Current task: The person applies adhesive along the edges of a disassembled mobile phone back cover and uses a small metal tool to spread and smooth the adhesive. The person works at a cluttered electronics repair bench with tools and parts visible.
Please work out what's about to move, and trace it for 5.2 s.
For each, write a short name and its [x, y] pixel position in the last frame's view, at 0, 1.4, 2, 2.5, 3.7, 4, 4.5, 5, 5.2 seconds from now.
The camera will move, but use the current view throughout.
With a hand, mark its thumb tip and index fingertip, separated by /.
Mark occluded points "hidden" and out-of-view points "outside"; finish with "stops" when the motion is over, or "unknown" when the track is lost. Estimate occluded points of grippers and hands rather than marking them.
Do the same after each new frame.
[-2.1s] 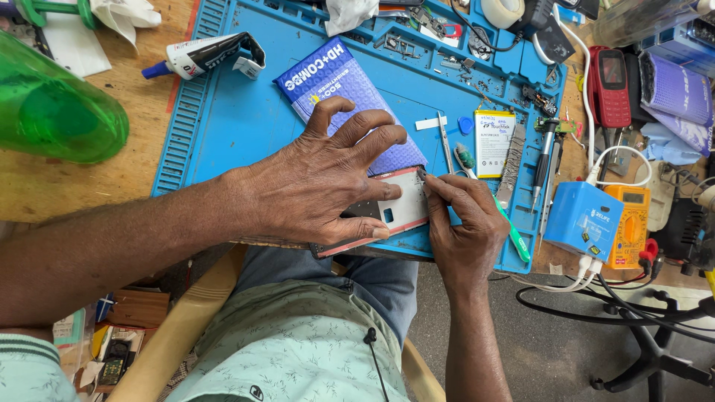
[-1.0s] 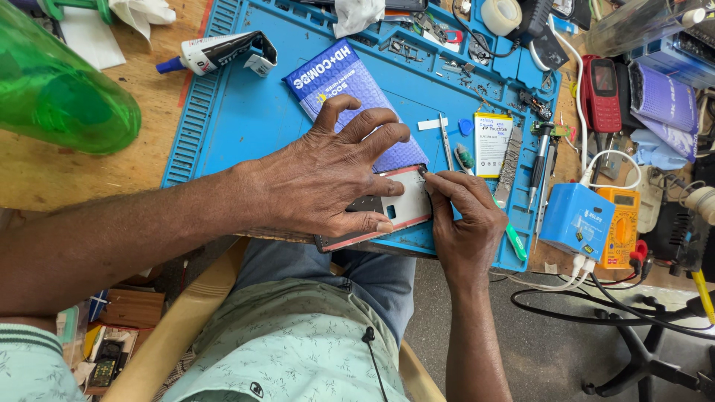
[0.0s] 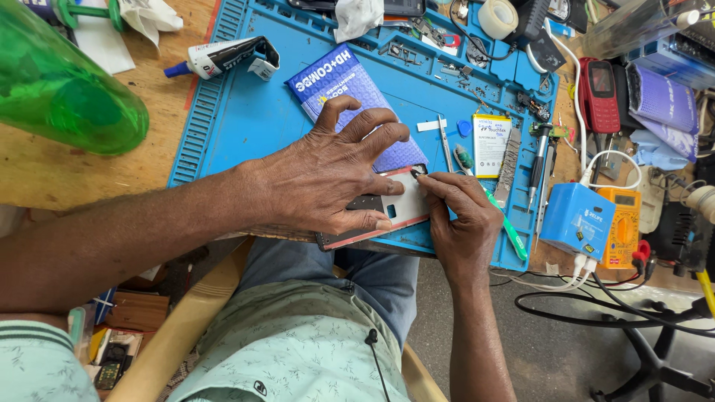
phone frame with red edges: [374, 207] [373, 205] [371, 203] [373, 184] stops
small metal blade: [416, 174] [415, 173] [415, 175] [415, 175] [416, 168] [458, 173] [464, 208] [468, 218] [467, 223]
left hand: [381, 228]/[391, 190] [409, 162]/[396, 152] [408, 164]/[400, 150] [392, 154]/[381, 142] [8, 242]/[39, 200] outside/[5, 209] [307, 268]/[285, 164] [323, 250]/[295, 154] [321, 247]/[292, 147]
right hand: [427, 187]/[423, 175] [423, 187]/[421, 178] [423, 190]/[419, 180] [424, 190]/[421, 180] [428, 185]/[424, 175] [463, 189]/[471, 182] [470, 220]/[482, 217] [470, 225]/[479, 223] [467, 228]/[476, 228]

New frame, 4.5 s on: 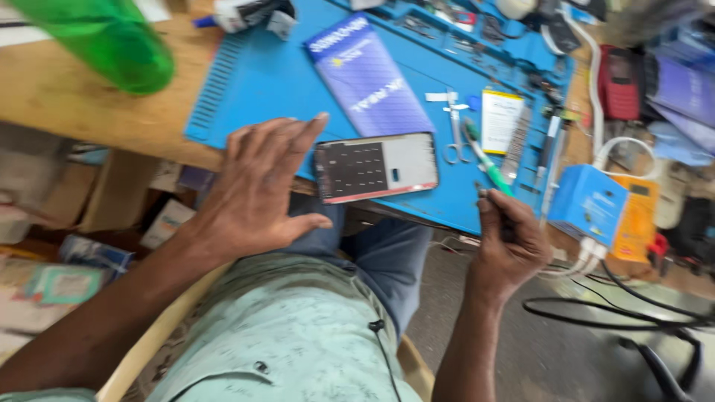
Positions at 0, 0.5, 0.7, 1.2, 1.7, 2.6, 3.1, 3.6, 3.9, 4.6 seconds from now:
phone frame with red edges: [377, 168] [377, 168] [377, 168] [377, 168] [377, 168] [377, 168] [377, 168] [377, 168] [377, 168] [396, 159]
small metal blade: [480, 189] [484, 200] [482, 205] [430, 167] [370, 125] [469, 179] [513, 204] [493, 180] [471, 197] [471, 205]
left hand: [327, 226]/[321, 115] [343, 212]/[330, 106] [342, 208]/[328, 98] [342, 189]/[338, 72] [340, 190]/[335, 74] [307, 131]/[305, 99] [269, 117]/[280, 96] [324, 165]/[315, 80] [345, 197]/[344, 87] [287, 117]/[316, 103]
right hand: [485, 202]/[497, 197] [486, 207]/[495, 204] [482, 209]/[491, 208] [465, 195]/[472, 186] [386, 131]/[382, 123] [490, 186]/[493, 180] [499, 182]/[503, 177] [500, 189]/[505, 180] [480, 199]/[486, 196] [480, 207]/[478, 199]

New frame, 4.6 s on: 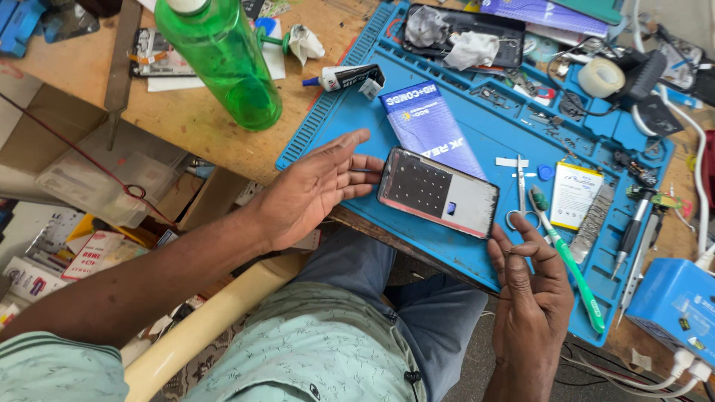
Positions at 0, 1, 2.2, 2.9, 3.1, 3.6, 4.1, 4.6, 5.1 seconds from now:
phone frame with red edges: [438, 194] [450, 199] stops
small metal blade: [508, 250] [476, 173] [458, 169] [452, 165] stops
left hand: [344, 141]/[372, 134] [401, 178]/[456, 91] [398, 189]/[459, 97] [403, 191]/[454, 95] [403, 190]/[453, 96] [404, 191]/[452, 99] stops
right hand: [518, 254]/[516, 246] [483, 188]/[490, 173] [465, 173]/[467, 164] [461, 168]/[461, 163] stops

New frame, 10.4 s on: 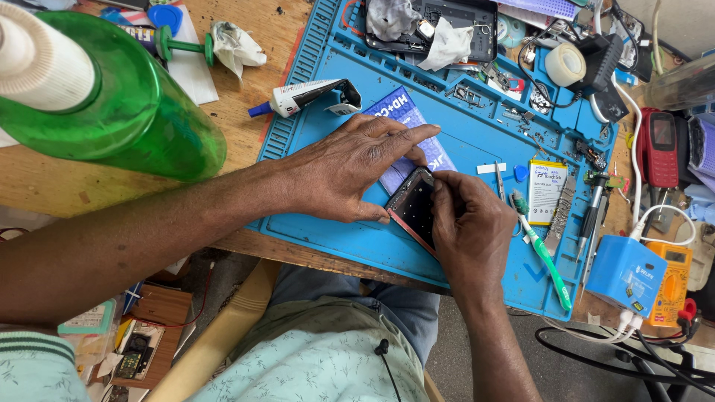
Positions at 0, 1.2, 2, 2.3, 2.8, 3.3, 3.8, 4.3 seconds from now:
small metal blade: [429, 179] [441, 185] [406, 210] stops
right hand: [440, 183]/[439, 178] [445, 198]/[448, 184] [419, 226]/[415, 209] [418, 223]/[417, 209] [420, 218]/[418, 205] stops

